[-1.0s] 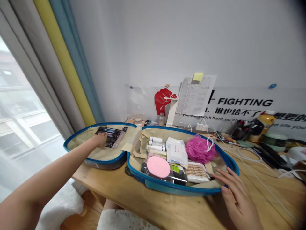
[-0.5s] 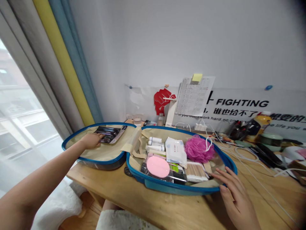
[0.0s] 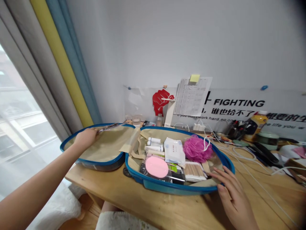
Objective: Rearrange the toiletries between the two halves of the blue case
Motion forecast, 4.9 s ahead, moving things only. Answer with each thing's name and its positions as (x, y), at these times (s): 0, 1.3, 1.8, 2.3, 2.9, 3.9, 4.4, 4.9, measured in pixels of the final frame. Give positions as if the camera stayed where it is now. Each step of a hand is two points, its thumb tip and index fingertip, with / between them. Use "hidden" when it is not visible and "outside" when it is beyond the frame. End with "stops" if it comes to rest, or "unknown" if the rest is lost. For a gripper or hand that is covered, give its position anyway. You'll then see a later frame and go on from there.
blue case: (143, 158) (143, 158) (136, 155) (138, 153) (143, 154) (146, 153) stops
pack of dark toothbrushes: (109, 128) (153, 154) (163, 151) (163, 151) (163, 151) (128, 140) (113, 136) (107, 145)
left hand: (99, 133)/(100, 131) (137, 148)/(145, 140) (100, 169)/(103, 162) (117, 177)/(121, 169) (116, 180)/(122, 170) (96, 180)/(101, 170) (94, 179)/(89, 168) (93, 180)/(89, 170)
right hand: (218, 186)/(210, 174) (218, 185)/(211, 174) (197, 196)/(193, 177) (214, 173)/(209, 160) (184, 151)/(184, 147) unknown

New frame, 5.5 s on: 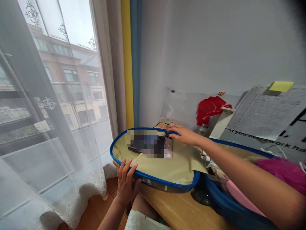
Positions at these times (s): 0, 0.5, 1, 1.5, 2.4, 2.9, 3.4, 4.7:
white tissue packet: (250, 174) (246, 172) (241, 165) (164, 145) (137, 158) stops
magenta bath pouf: (283, 172) (283, 172) (283, 172) (283, 172) (283, 172) (283, 172) hidden (123, 145)
right hand: (170, 135)/(166, 132) (239, 164)/(245, 162) (241, 167)/(245, 161) (172, 154)/(166, 143) (146, 153)/(144, 150) (243, 150)/(245, 148) unknown

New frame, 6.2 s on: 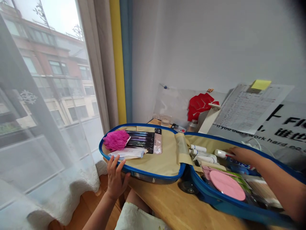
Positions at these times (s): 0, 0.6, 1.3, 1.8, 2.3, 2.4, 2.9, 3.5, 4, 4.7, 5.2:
toothpaste tube: hidden (159, 132) (130, 149) (138, 150) stops
round pink sponge: (227, 185) (227, 185) (227, 185) (227, 185) (227, 185) (227, 185) (227, 183) (231, 181) (160, 159) (152, 160) (155, 159)

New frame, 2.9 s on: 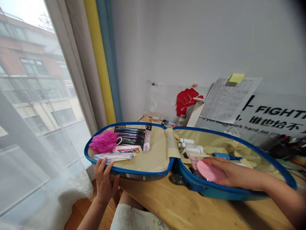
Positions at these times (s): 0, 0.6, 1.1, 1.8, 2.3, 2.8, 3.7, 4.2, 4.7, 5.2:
round pink sponge: (210, 171) (214, 168) (150, 156) (142, 158) (145, 157) stops
slim pink and green packet: hidden hidden hidden hidden (204, 160) (204, 160) (202, 160) (203, 161) (198, 140) (146, 135)
right hand: (212, 182)/(202, 160) (210, 156)/(205, 153) (151, 148)/(148, 147) (140, 168)/(139, 158) (179, 137)/(176, 137) unknown

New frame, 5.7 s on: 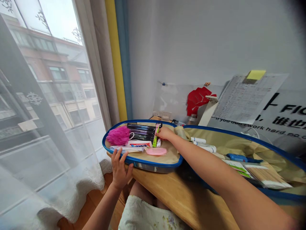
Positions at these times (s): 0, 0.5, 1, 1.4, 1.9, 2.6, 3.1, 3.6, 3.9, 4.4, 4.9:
slim pink and green packet: (232, 164) (232, 164) (232, 164) (232, 164) (218, 162) (169, 127) (158, 135) stops
slim pink and green packet: (238, 170) (238, 170) (238, 170) (238, 170) (238, 170) (238, 170) (238, 170) (238, 170) (238, 170) (238, 170) (229, 169)
right hand: (154, 135)/(156, 135) (155, 135)/(157, 134) (173, 119)/(174, 122) (219, 164)/(216, 161) (220, 164)/(219, 162) (168, 124)/(171, 126) (157, 133)/(160, 135) (158, 134)/(161, 135) (159, 130)/(162, 133) (206, 156)/(202, 152) (222, 168)/(217, 165)

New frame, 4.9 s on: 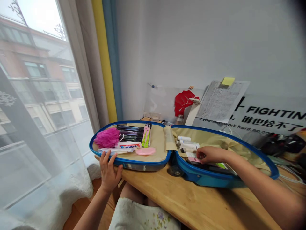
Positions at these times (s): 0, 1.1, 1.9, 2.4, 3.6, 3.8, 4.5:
slim pink and green packet: (206, 162) (150, 134) (150, 137) stops
right hand: (203, 162)/(199, 160) (150, 129)/(153, 132) (150, 132)/(154, 133) (175, 114)/(175, 118) (203, 143)/(204, 142) (204, 149)/(201, 145) (193, 149)/(193, 146)

